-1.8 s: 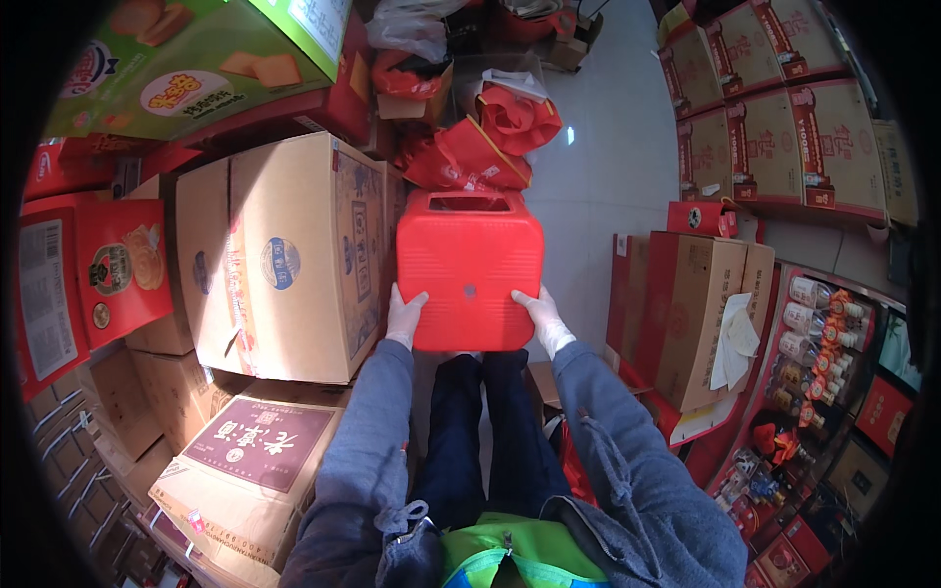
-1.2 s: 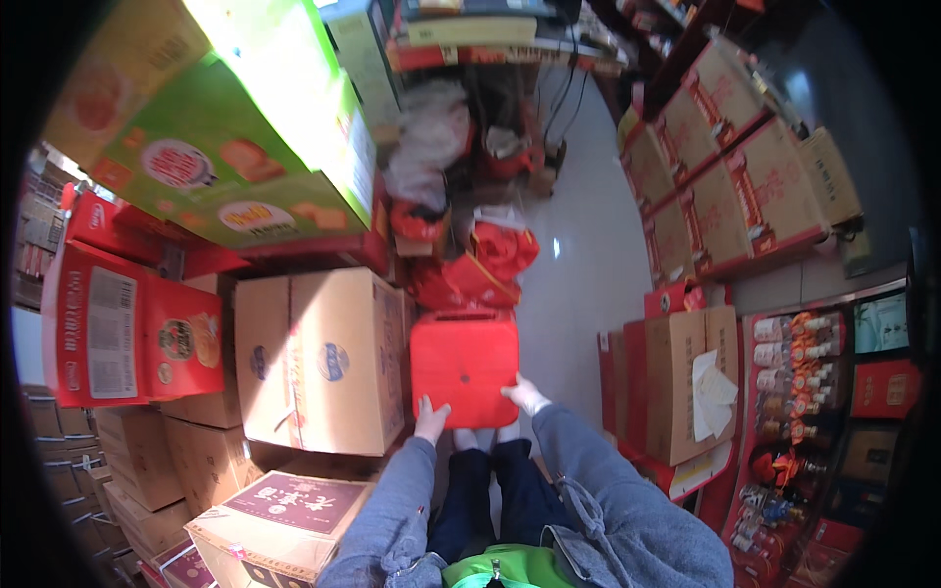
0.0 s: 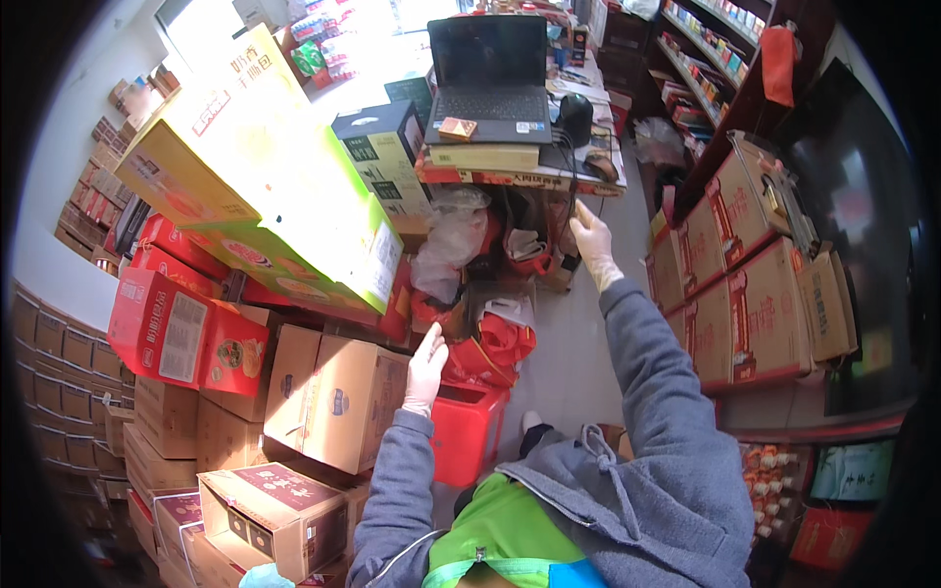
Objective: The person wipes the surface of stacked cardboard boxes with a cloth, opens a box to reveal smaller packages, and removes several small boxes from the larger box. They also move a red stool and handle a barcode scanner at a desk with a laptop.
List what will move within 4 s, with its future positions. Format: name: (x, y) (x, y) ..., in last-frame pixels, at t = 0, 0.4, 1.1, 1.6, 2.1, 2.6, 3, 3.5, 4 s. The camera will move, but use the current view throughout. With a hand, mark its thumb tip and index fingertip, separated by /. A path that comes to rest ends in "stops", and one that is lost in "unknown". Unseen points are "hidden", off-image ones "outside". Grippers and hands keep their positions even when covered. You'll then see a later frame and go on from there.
small red and gold cigarette pack: (457, 128) (457, 128) (457, 128) (457, 128) (458, 129) (490, 121) (524, 114) (523, 113) (517, 151)
left hand: (446, 347)/(437, 325) (483, 325)/(478, 306) (542, 231)/(523, 206) (517, 180)/(487, 155) (476, 147)/(428, 128) (492, 146)/(473, 109) (525, 130)/(512, 97) (524, 132)/(510, 99) (532, 175)/(493, 145)
right hand: (572, 219)/(578, 200) (596, 185)/(612, 164) (596, 180)/(597, 156) (596, 183)/(609, 151) (606, 165)/(613, 154) (600, 171)/(608, 155) (600, 175)/(608, 156) (598, 174)/(606, 156) (594, 187)/(596, 161)

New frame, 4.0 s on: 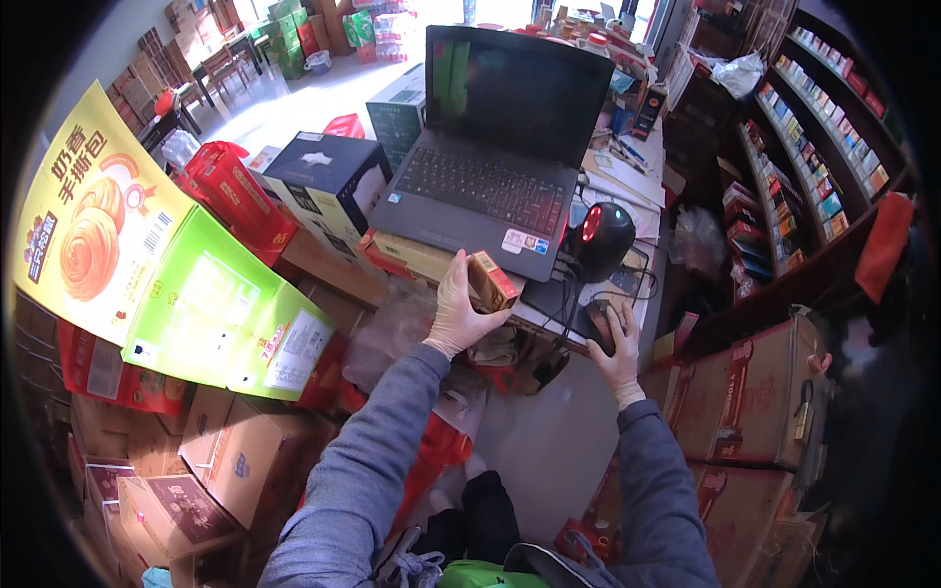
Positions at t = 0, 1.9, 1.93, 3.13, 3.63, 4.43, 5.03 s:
small red and gold cigarette pack: (491, 281) hidden hidden (498, 318) stops
right hand: (591, 343)/(609, 309) (605, 334)/(603, 313) (604, 333)/(601, 312) (612, 344)/(610, 322) stops

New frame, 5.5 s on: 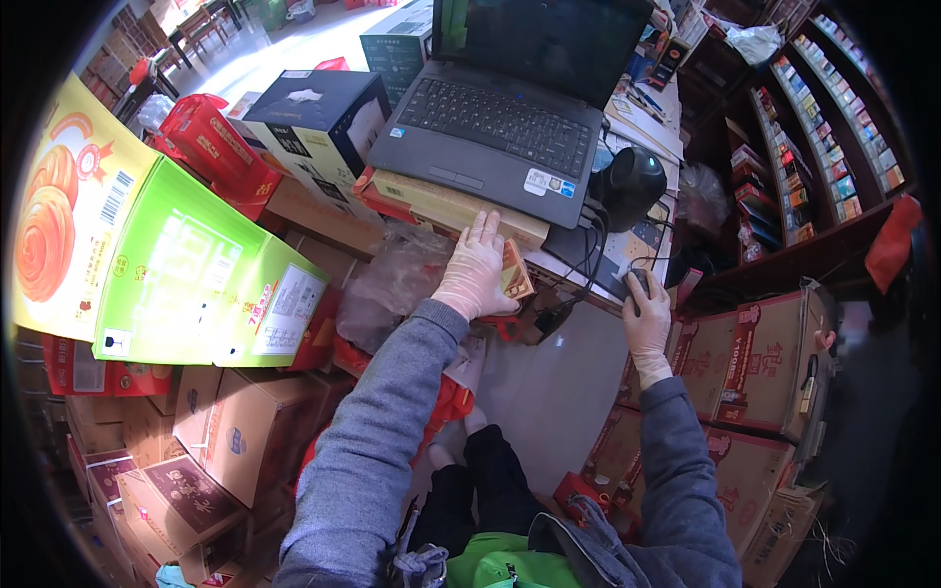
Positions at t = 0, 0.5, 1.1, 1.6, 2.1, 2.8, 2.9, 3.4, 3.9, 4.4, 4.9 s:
small red and gold cigarette pack: (515, 272) (514, 272) (493, 148) (491, 155) (556, 150) (516, 220) (512, 230) (522, 268) stops
left hand: (512, 300)/(496, 238) (511, 303)/(498, 237) (494, 185)/(466, 114) (487, 188)/(469, 117) (543, 180)/(551, 111) (529, 252)/(485, 182) (524, 263)/(482, 195) (526, 305)/(510, 238) (517, 305)/(505, 243) stops
right hand: (632, 299)/(632, 276) (618, 302)/(661, 265) (613, 300)/(656, 254) (612, 298)/(654, 251) (610, 301)/(654, 255) (618, 302)/(645, 265) (625, 301)/(638, 271) (628, 301)/(631, 276) stops

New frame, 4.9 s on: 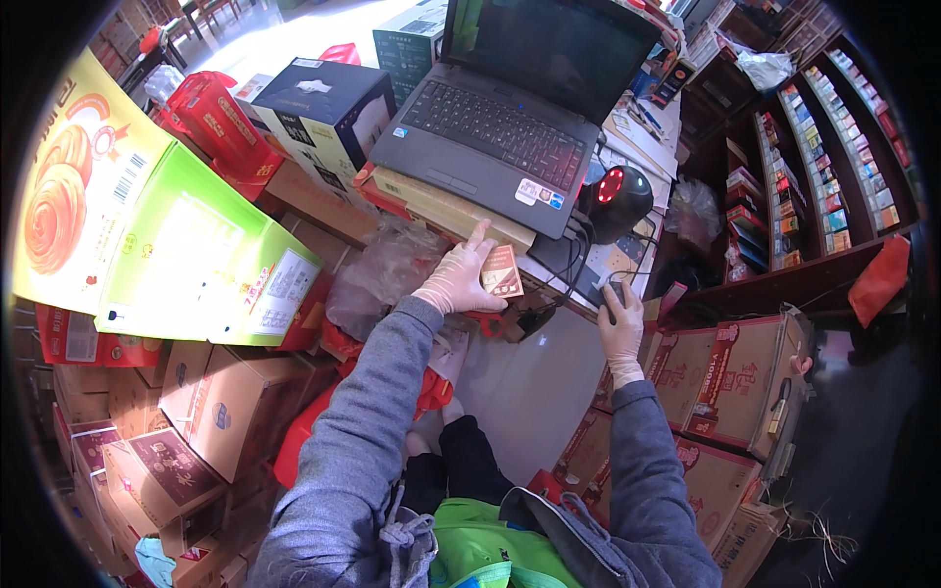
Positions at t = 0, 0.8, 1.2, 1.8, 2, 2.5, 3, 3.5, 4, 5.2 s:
small red and gold cigarette pack: (501, 272) (500, 271) (499, 272) (497, 271) (497, 271) (496, 248) (532, 160) (557, 162) (507, 256) (498, 271)
left hand: (498, 304)/(490, 244) (498, 303)/(488, 244) (497, 304)/(488, 244) (494, 304)/(488, 243) (493, 304)/(487, 242) (494, 283)/(489, 220) (525, 196)/(519, 123) (547, 194)/(551, 125) (504, 291)/(503, 220) (488, 301)/(486, 237)
right hand: (605, 308)/(607, 288) (606, 306)/(611, 284) (606, 306)/(611, 284) (605, 305)/(610, 284) (602, 306)/(620, 277) (599, 303)/(637, 274) (590, 308)/(641, 273) (589, 309)/(638, 274) (595, 307)/(631, 275) (605, 308)/(610, 283)

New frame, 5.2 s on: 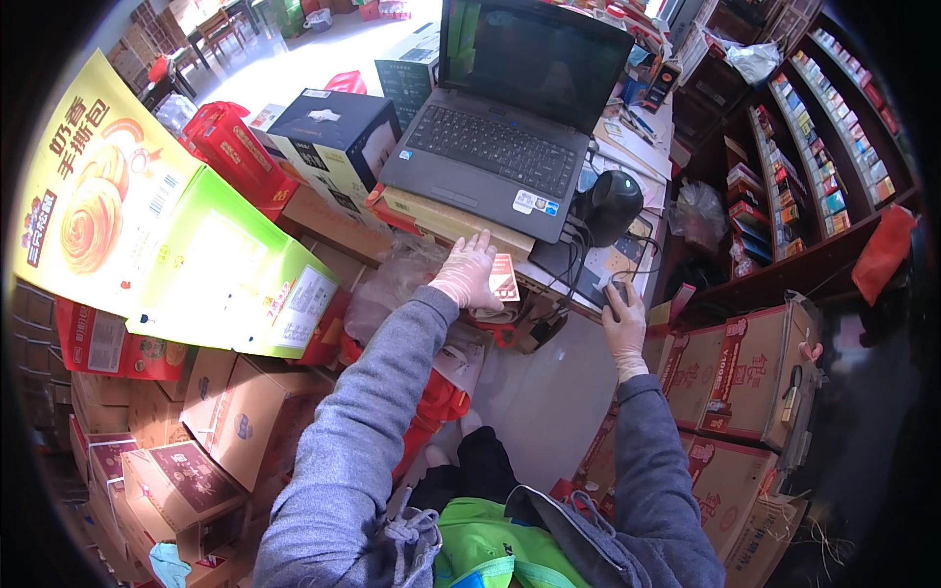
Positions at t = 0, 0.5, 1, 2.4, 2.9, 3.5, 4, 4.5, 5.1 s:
small red and gold cigarette pack: (503, 278) (502, 279) hidden (494, 173) (537, 168) (519, 254) (501, 282) stops
right hand: (608, 309)/(611, 284) (608, 308)/(610, 286) (609, 306)/(612, 283) (599, 309)/(638, 274) (599, 309)/(634, 274) (600, 309)/(632, 271) (605, 307)/(613, 282) stops

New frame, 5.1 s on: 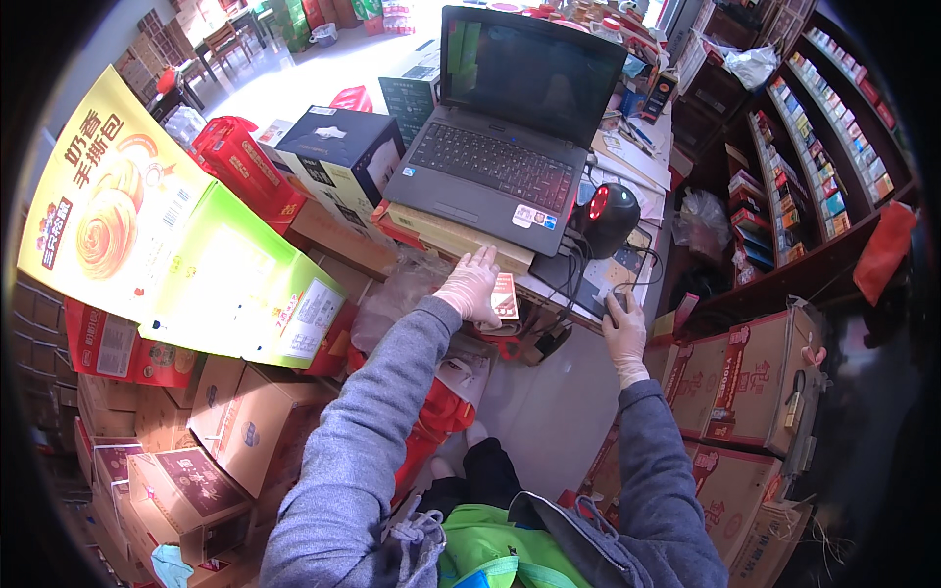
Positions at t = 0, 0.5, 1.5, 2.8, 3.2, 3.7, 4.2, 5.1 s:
small red and gold cigarette pack: (504, 297) (500, 284) (489, 253) (535, 176) (538, 180) (510, 285) (508, 294) (506, 292)
right hand: (607, 318)/(610, 296) (607, 315)/(611, 293) (599, 317)/(641, 281) (592, 319)/(631, 281) (593, 318)/(631, 282) (600, 315)/(630, 281) (605, 314)/(614, 286) (608, 315)/(610, 292)

